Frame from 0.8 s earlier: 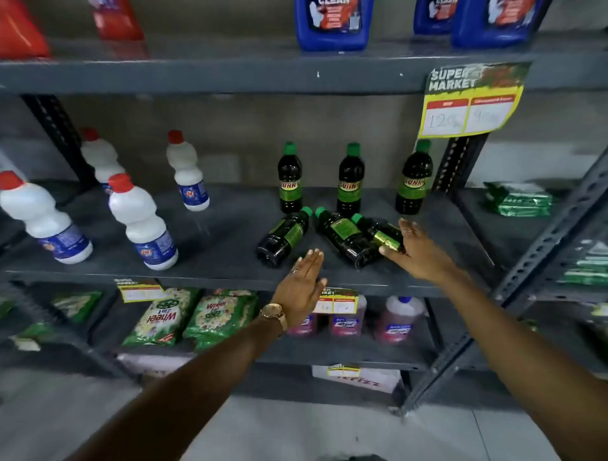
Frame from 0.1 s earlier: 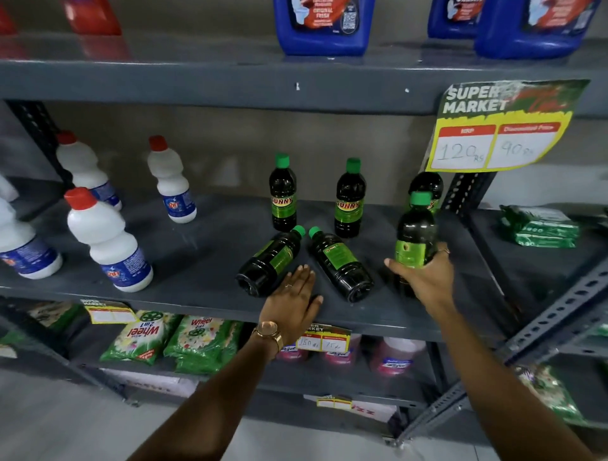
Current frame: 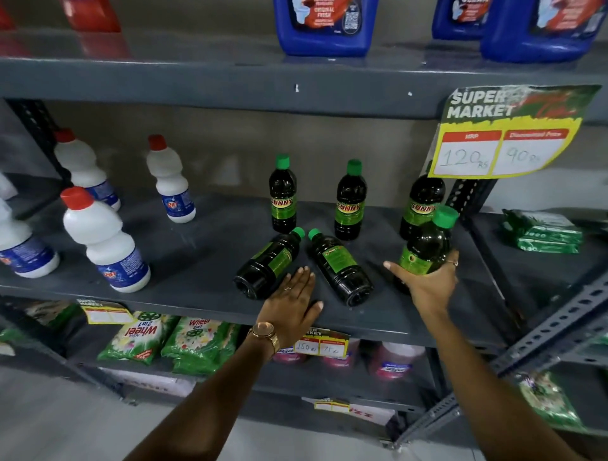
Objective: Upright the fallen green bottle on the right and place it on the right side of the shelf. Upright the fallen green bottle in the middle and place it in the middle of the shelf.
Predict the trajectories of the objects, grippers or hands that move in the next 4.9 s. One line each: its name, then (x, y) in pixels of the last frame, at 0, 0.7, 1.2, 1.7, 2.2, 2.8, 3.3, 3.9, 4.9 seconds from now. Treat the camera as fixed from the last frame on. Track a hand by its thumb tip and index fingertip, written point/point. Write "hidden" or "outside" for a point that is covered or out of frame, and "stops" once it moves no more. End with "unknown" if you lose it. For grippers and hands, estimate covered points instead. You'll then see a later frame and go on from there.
dark bottle with green cap and label: (425, 249) (430, 247) (434, 246) (451, 293) stops
dark bottle with green cap and label: (339, 267) (339, 267) (339, 267) (339, 267) (339, 267) (334, 263) (363, 241) (361, 244) (359, 279)
left hand: (320, 300)/(311, 269) (320, 301)/(313, 268) (322, 302)/(313, 269) (321, 302)/(312, 271) (321, 308)/(312, 275) (227, 267)/(223, 247) stops
right hand: (385, 264)/(430, 251) (406, 272)/(436, 250) (404, 273)/(437, 256) (411, 316)/(449, 303) (408, 319)/(469, 304) (320, 286)/(347, 269) (324, 253)/(373, 243) (336, 270)/(364, 252) (333, 313)/(353, 297)

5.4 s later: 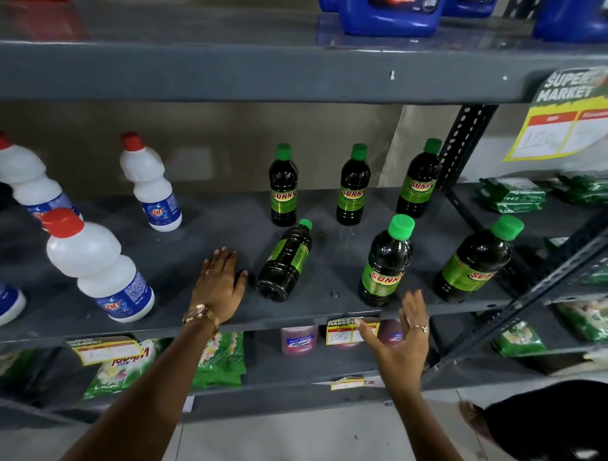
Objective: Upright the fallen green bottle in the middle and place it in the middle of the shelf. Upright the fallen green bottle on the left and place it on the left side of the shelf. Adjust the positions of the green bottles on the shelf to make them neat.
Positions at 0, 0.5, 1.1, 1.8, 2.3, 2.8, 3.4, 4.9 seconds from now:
dark bottle with green cap and label: (387, 262) (387, 262) (387, 262) (387, 262) (387, 262) (387, 262) (387, 262) (371, 267)
dark bottle with green cap and label: (285, 260) (284, 262) (297, 230) (289, 234) (288, 229) (289, 267) (287, 270) (282, 272)
left hand: (242, 271)/(232, 250) (242, 271)/(233, 250) (243, 270)/(233, 247) (243, 270)/(233, 247) (243, 270)/(233, 247) (242, 270)/(233, 249) (243, 273)/(235, 251) (395, 311)/(362, 281)
right hand: (360, 325)/(406, 294) (266, 235)/(296, 256) (272, 244)/(305, 222) (268, 268)/(298, 241) (273, 267)/(294, 243) (274, 315)/(292, 289) (285, 323)/(295, 285) (446, 301)/(457, 279)

